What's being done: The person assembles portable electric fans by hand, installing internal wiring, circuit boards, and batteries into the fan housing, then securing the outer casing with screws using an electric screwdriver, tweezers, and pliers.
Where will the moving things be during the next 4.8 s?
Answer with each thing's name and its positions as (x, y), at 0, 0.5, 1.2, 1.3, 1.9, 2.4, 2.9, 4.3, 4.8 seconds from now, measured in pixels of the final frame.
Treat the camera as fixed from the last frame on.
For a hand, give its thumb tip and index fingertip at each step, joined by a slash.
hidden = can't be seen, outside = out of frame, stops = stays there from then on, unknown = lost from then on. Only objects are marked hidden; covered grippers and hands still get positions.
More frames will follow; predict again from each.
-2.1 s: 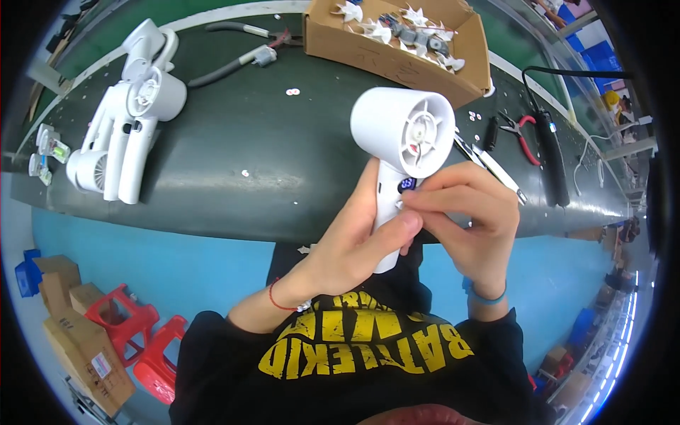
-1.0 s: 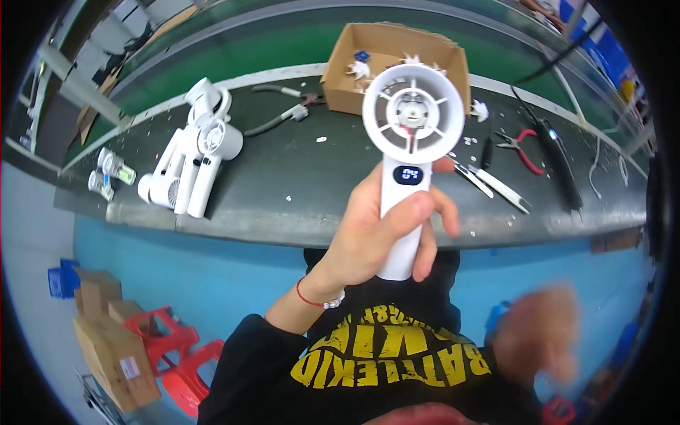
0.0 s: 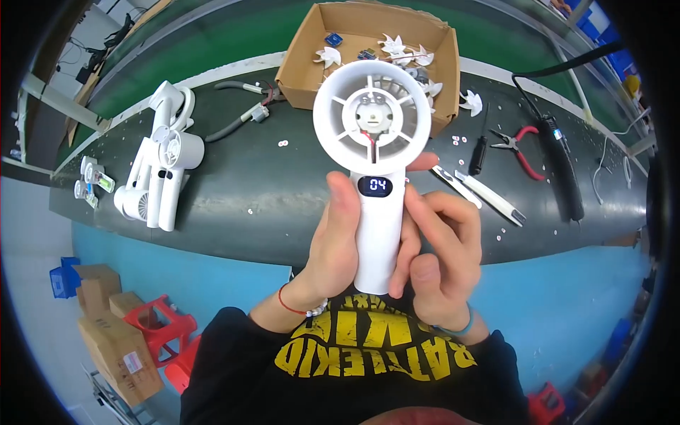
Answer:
white handheld fan with display: (375, 170) (409, 263) (280, 307) (295, 311) (353, 295) (335, 285) (330, 270) (358, 271) (363, 308)
black electric screwdriver: (560, 168) (560, 168) (561, 162) (563, 154) (498, 110) (492, 121) (518, 249) (510, 305) (528, 310)
left hand: (308, 163)/(425, 159) (379, 309)/(395, 265) (238, 294)/(310, 326) (276, 311)/(320, 329) (369, 298)/(370, 312) (364, 292)/(366, 285) (367, 280)/(380, 261) (383, 291)/(387, 289) (382, 317)/(384, 312)
right hand: (402, 255)/(411, 193) (414, 294)/(452, 177) (560, 163)/(573, 143) (558, 159)/(569, 139) (561, 69)/(465, 54) (589, 121)/(485, 56) unknown

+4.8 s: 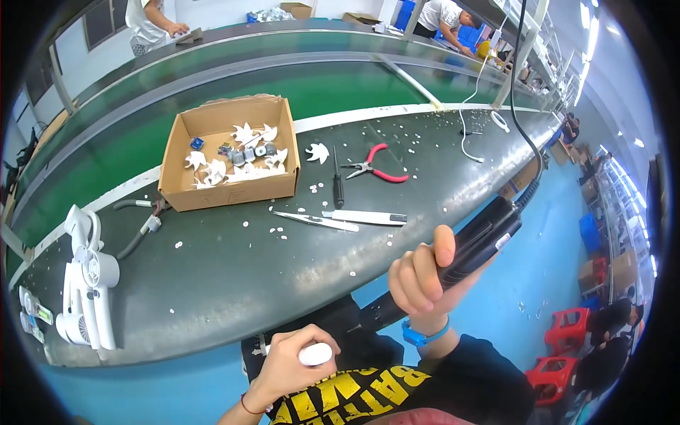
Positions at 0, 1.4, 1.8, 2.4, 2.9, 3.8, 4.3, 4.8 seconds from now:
white handheld fan with display: (310, 355) (275, 340) (275, 348) (281, 349) (256, 340) (265, 339) (281, 349) (277, 356)
black electric screwdriver: (446, 266) hidden hidden (439, 279) (323, 151) (383, 248) (448, 255) (426, 276)
left hand: (332, 355)/(330, 348) (317, 343)/(293, 303) (318, 347)/(313, 336) (327, 352)/(323, 332) (288, 333)/(281, 332) (296, 327)/(292, 316) (324, 342)/(304, 325) (319, 344)/(310, 339)

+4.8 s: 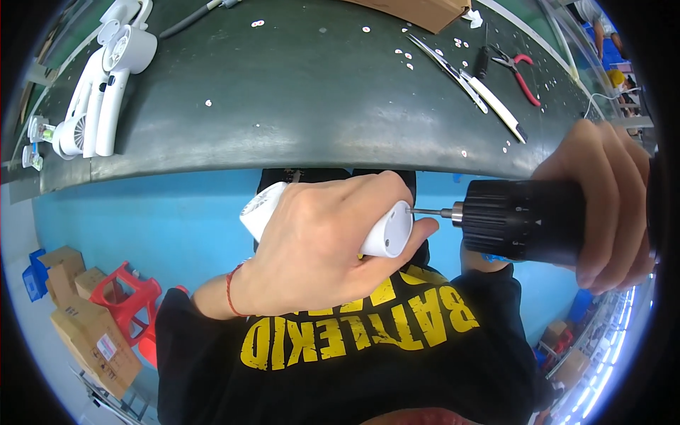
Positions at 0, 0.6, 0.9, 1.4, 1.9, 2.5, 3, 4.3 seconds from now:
white handheld fan with display: (335, 221) (354, 210) outside outside outside hidden hidden hidden
black electric screwdriver: (542, 221) (619, 190) (606, 122) (597, 119) (578, 115) (545, 59) (545, 59) hidden
open fan with green battery: (32, 157) (32, 157) (32, 157) (32, 157) (32, 157) (32, 157) (32, 157) (16, 190)
left hand: (396, 228)/(392, 216) (440, 235)/(414, 217) unknown

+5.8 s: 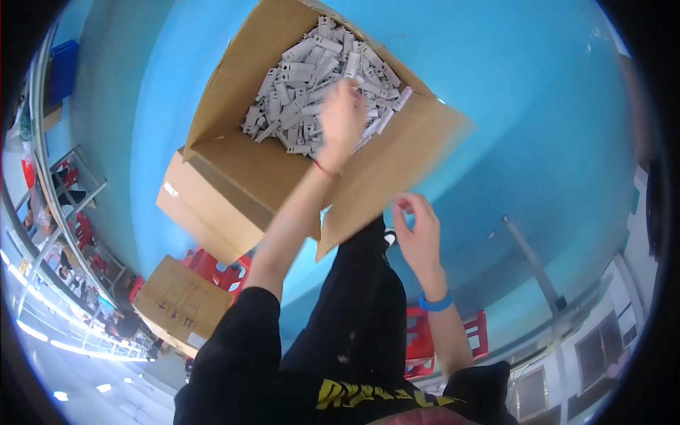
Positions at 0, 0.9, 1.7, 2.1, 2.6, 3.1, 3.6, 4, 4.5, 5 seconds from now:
white plastic handle cover: hidden (311, 95) (317, 144) (316, 145) (330, 135) (422, 380) (372, 407) (408, 421) (431, 421) (421, 418)
white plastic handle cover: hidden (303, 88) (339, 151) (330, 160) (276, 151) (479, 419) (491, 395) stops
white plastic handle cover: hidden (295, 96) (298, 134) (292, 142) (250, 137) (489, 292) (514, 317) (522, 262) (500, 415) (500, 415)
left hand: (362, 107)/(357, 95) (309, 109)/(293, 97) (327, 142)/(335, 130) (319, 143)/(327, 135) (274, 146)/(275, 145) (480, 340)/(489, 319) (500, 346)/(504, 331) (511, 294)/(520, 284) outside unknown
right hand: (398, 212)/(401, 204) (381, 201)/(379, 200) (394, 229)/(387, 217) (339, 168)/(339, 154) (313, 151)/(329, 140) (421, 383)/(427, 374) (378, 412)/(381, 400) (419, 422)/(414, 417) (442, 419)/(440, 419) (439, 414)/(434, 411)

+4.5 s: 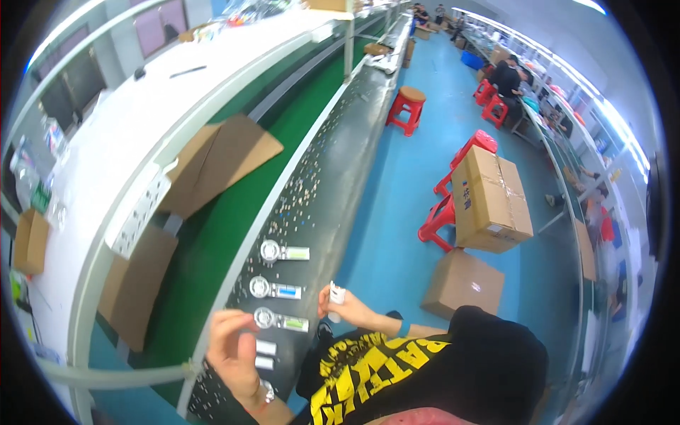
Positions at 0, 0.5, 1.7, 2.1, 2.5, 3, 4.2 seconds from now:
open fan with green battery: (280, 321) hidden (276, 321) (269, 313) (261, 307) (255, 296) (271, 290)
white plastic handle cover: (336, 301) (341, 290) (302, 328) (313, 324) (318, 314) (326, 338) (341, 297)
left hand: (251, 331)/(250, 319) (382, 418)/outside (279, 324)/(267, 304) (270, 315)/(247, 295) (268, 302)/(242, 276) (252, 290)/(230, 263) (293, 310)/(243, 276)
right hand: (322, 307)/(321, 303) (322, 303)/(323, 296) (303, 334)/(295, 322) (307, 337)/(302, 326) (298, 319)/(293, 309) (312, 329)/(295, 321) (322, 316)/(312, 294)

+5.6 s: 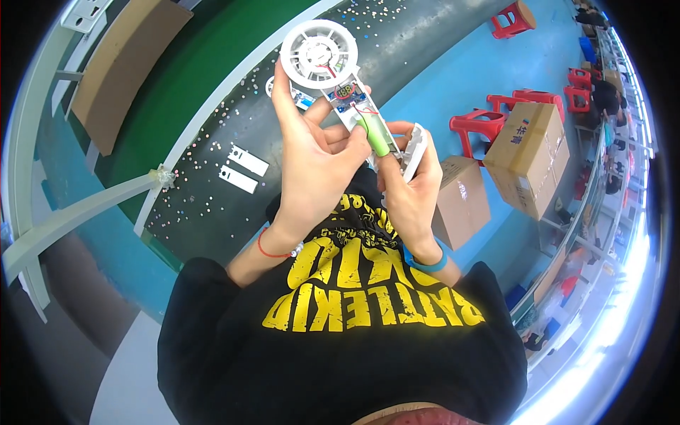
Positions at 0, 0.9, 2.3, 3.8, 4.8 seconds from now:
open fan with green battery: (343, 96) (347, 91) (352, 99) (442, 28) (472, 5)
white plastic handle cover: (414, 152) (406, 148) (385, 155) hidden hidden
metal tweezers: hidden hidden outside outside (476, 27)
left hand: (364, 132)/(291, 58) (360, 121)/(299, 58) (369, 144)/(315, 65) (451, 37)/(440, 30) (482, 21)/(471, 9)
right hand: (379, 148)/(388, 128) (380, 145)/(380, 130) (370, 155)/(379, 129) outside (478, 39)/(469, 31)

